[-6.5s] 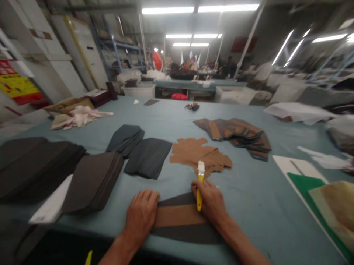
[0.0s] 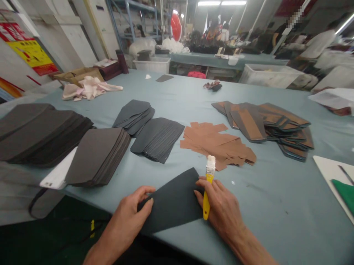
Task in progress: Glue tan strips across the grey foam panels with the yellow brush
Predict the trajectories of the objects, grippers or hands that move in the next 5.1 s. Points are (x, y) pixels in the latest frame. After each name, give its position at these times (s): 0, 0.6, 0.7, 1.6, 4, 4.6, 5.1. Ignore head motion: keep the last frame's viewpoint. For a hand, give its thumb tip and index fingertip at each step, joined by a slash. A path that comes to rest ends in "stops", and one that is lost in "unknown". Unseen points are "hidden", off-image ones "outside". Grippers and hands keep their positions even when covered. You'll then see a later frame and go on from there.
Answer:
yellow glue brush: (208, 188) (239, 223) (226, 219) (226, 195) (150, 160) (125, 134) (123, 121)
dark teal fabric panel: (171, 202) (194, 211) (194, 211) (194, 211) (194, 211) (194, 211) hidden
left hand: (155, 198)/(158, 191) (153, 182)/(156, 174) (149, 181)/(151, 173) (184, 231)/(185, 216) (72, 163)/(82, 155) (90, 161)/(101, 156) (88, 160)/(101, 157)
right hand: (197, 189)/(196, 186) (214, 222)/(219, 212) (206, 221)/(210, 212) (235, 207)/(225, 191) (138, 151)/(143, 165) (112, 126)/(124, 138) (110, 115)/(121, 126)

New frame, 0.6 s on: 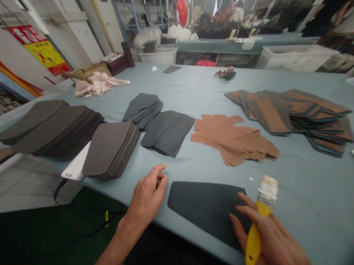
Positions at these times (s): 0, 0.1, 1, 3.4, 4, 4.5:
yellow glue brush: (260, 221) (245, 216) (246, 191) (161, 152) (135, 126) (132, 112)
left hand: (165, 175)/(167, 167) (160, 174)/(162, 166) (198, 224)/(198, 209) (86, 154)/(94, 147) (103, 153)/(112, 149) (100, 152)/(113, 150)
right hand: (231, 218)/(236, 208) (222, 216)/(226, 208) (259, 205)/(244, 186) (149, 143)/(154, 157) (121, 117)/(134, 130) (119, 106)/(130, 118)

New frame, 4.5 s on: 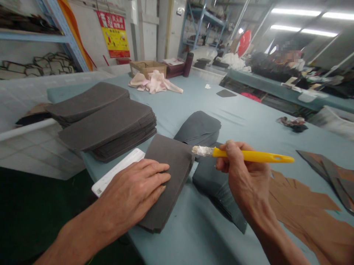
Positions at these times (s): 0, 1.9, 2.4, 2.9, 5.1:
yellow glue brush: (241, 155) hidden hidden (219, 217) (164, 203)
left hand: (162, 184)/(172, 180) (150, 186)/(172, 181) (151, 183)/(171, 180) (150, 184)/(171, 179) (193, 215)/(198, 191)

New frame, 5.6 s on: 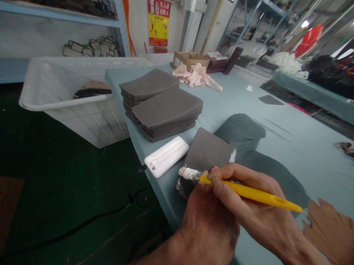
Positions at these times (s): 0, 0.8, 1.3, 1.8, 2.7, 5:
yellow glue brush: (239, 190) (230, 165) (227, 135) (241, 136) outside hidden
plain grey foam panel: (206, 166) (206, 166) (206, 166) (206, 166) (207, 162) outside
right hand: (213, 181)/(213, 194) (214, 162)/(207, 166) (218, 135)/(212, 135) (227, 132)/(224, 134) (339, 191)/(307, 183) unknown

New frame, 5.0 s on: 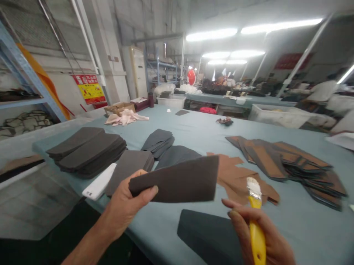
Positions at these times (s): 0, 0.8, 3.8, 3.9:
yellow glue brush: hidden (297, 256) hidden outside
plain grey foam panel: (177, 181) (223, 221) (248, 237) (233, 221)
left hand: (156, 186)/(152, 188) (205, 206)/(202, 200) (196, 229)/(195, 228) (198, 216)/(189, 210)

